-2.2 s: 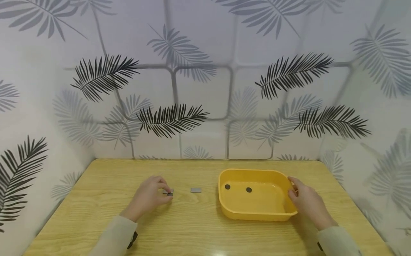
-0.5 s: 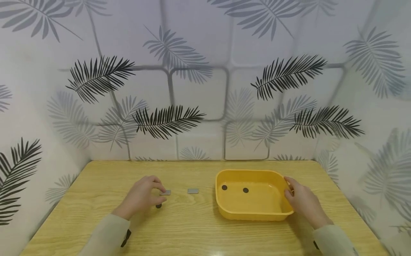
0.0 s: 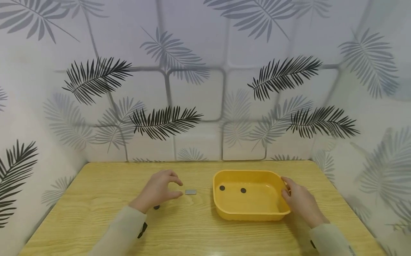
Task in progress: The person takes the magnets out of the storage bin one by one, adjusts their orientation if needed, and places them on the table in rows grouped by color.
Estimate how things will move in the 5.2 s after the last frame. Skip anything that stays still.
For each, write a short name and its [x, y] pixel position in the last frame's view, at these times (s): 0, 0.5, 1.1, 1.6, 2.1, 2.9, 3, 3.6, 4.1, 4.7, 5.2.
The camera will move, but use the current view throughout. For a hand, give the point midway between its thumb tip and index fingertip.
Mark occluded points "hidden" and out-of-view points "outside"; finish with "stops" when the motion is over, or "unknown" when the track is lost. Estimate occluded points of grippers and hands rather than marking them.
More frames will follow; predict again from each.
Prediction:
round black magnet: [243, 191] [243, 191] [243, 191] [243, 191] [243, 191] [243, 194] [241, 197] [241, 198] [243, 198] [242, 190] [222, 184]
left hand: [185, 185] [209, 181] [230, 180] [239, 182] [243, 185] [245, 192] [244, 193] [240, 195] [242, 195] [242, 189] [223, 182]

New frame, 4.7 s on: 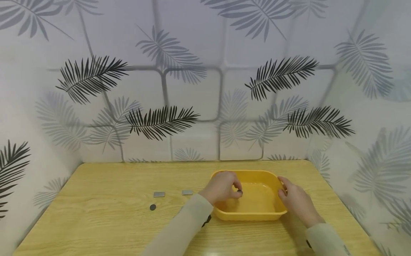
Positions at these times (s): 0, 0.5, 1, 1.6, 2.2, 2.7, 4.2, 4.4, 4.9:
round black magnet: [240, 191] [219, 185] [197, 182] [176, 189] [169, 204] [171, 206] stops
left hand: [239, 189] [220, 182] [200, 180] [180, 186] [174, 199] [176, 202] [203, 181] [210, 180] [223, 183]

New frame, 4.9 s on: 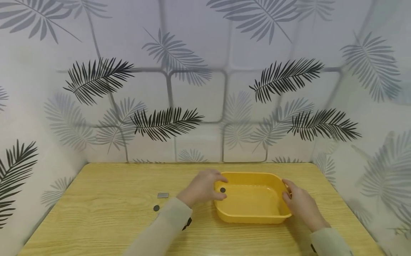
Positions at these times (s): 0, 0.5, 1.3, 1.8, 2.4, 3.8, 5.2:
round black magnet: [223, 190] [223, 190] [223, 190] [224, 191] hidden [244, 200] [248, 194]
left hand: [226, 184] [241, 188] unknown

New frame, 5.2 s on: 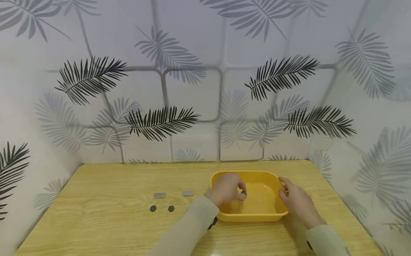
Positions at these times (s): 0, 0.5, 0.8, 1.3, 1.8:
round black magnet: [244, 193] [225, 182] [213, 181] [197, 187] [192, 203]
left hand: [243, 189] [225, 180] [213, 178] [199, 185] [194, 198]

